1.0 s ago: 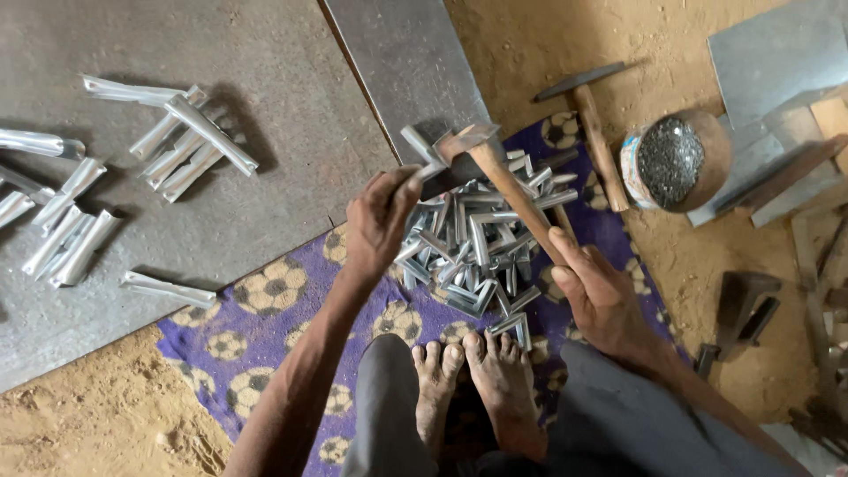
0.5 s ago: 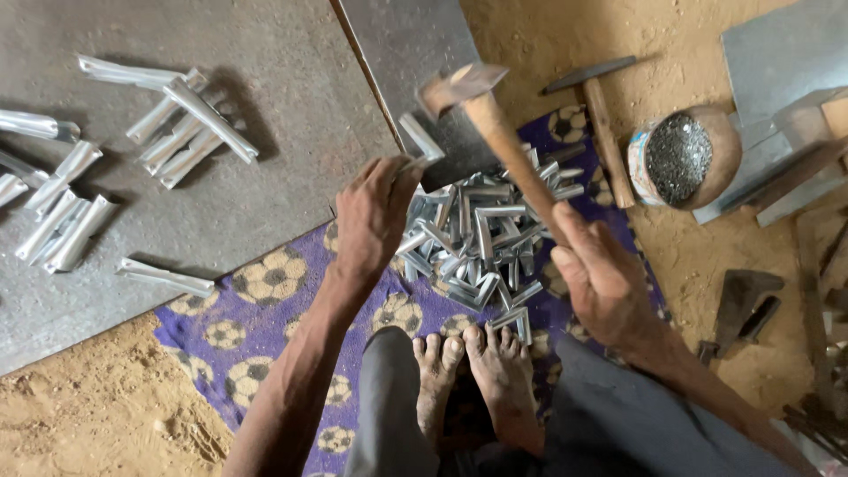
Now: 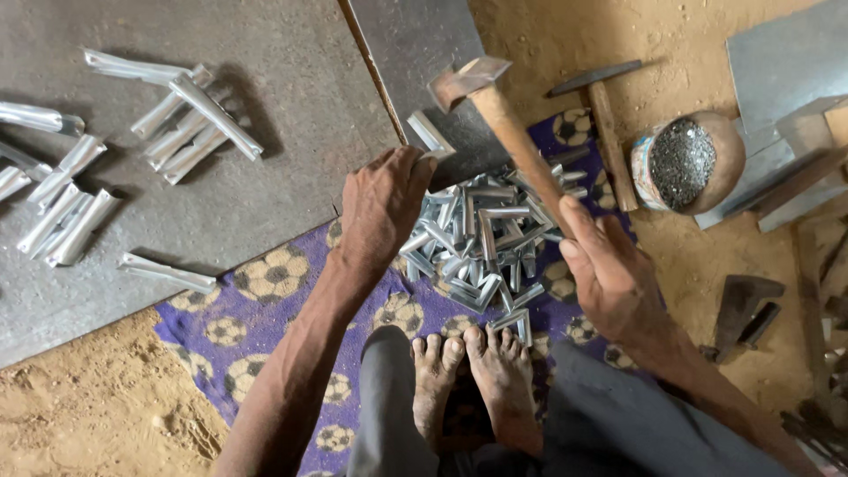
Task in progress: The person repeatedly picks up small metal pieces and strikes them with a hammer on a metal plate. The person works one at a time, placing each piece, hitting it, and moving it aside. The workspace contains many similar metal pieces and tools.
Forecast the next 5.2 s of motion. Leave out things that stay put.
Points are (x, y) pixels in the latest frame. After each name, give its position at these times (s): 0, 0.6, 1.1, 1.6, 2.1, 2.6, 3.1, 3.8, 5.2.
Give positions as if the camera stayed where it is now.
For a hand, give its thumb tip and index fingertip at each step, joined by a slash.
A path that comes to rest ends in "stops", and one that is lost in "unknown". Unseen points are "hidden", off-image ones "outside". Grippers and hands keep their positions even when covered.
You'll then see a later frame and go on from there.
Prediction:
wooden-handled hammer with a broad head: (522, 152) (527, 189) (546, 201) (505, 158) (498, 148) (511, 172) (578, 244) (550, 198) (512, 185)
L-shaped silver metal piece: (435, 143) (432, 147) (418, 122) (416, 126) (450, 176) hidden hidden hidden hidden
folded silver metal strip: (168, 273) (168, 273) (168, 273) (168, 273) (168, 273) (168, 273) (168, 273) (155, 263) (426, 157)
left hand: (428, 161)/(417, 177) (417, 169)/(412, 164) (397, 135)/(393, 173) (400, 144)/(386, 184) (399, 191)/(403, 211) (433, 361)/(444, 343) (299, 334)/(276, 315) (206, 223)/(192, 247) (422, 163)/(415, 162)
right hand: (563, 245)/(566, 197) (558, 266)/(561, 224) (574, 279)/(586, 248) (553, 233)/(553, 195) (538, 221)/(536, 170) (546, 247)/(546, 198) (567, 285)/(565, 251) (593, 260)/(590, 241) (559, 254)/(557, 215)

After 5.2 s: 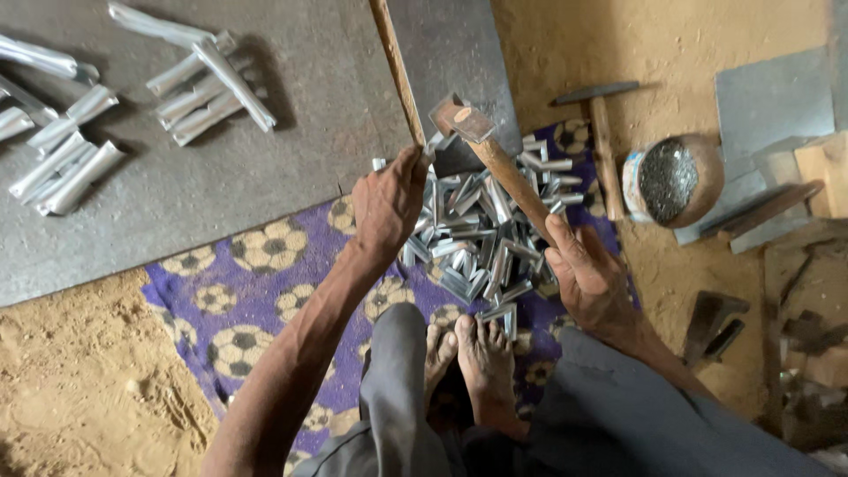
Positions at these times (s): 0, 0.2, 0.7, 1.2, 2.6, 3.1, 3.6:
wooden-handled hammer with a broad head: (513, 182) (502, 188) (520, 163) (524, 172) (511, 174) stops
folded silver metal strip: (435, 146) (435, 141) (436, 143) (432, 143) (466, 294) (487, 268) (501, 246)
left hand: (427, 155)/(419, 155) (426, 161)/(420, 162) (422, 162)/(416, 165) (419, 160)/(428, 188) (454, 295)/(445, 271) (455, 268)/(454, 250) (480, 266)/(461, 208)
right hand: (548, 254)/(551, 216) (544, 255)/(543, 217) (560, 242)/(564, 202) (553, 248)/(557, 213) (466, 304)/(457, 274) (468, 287)/(458, 253) (466, 254)/(465, 219)

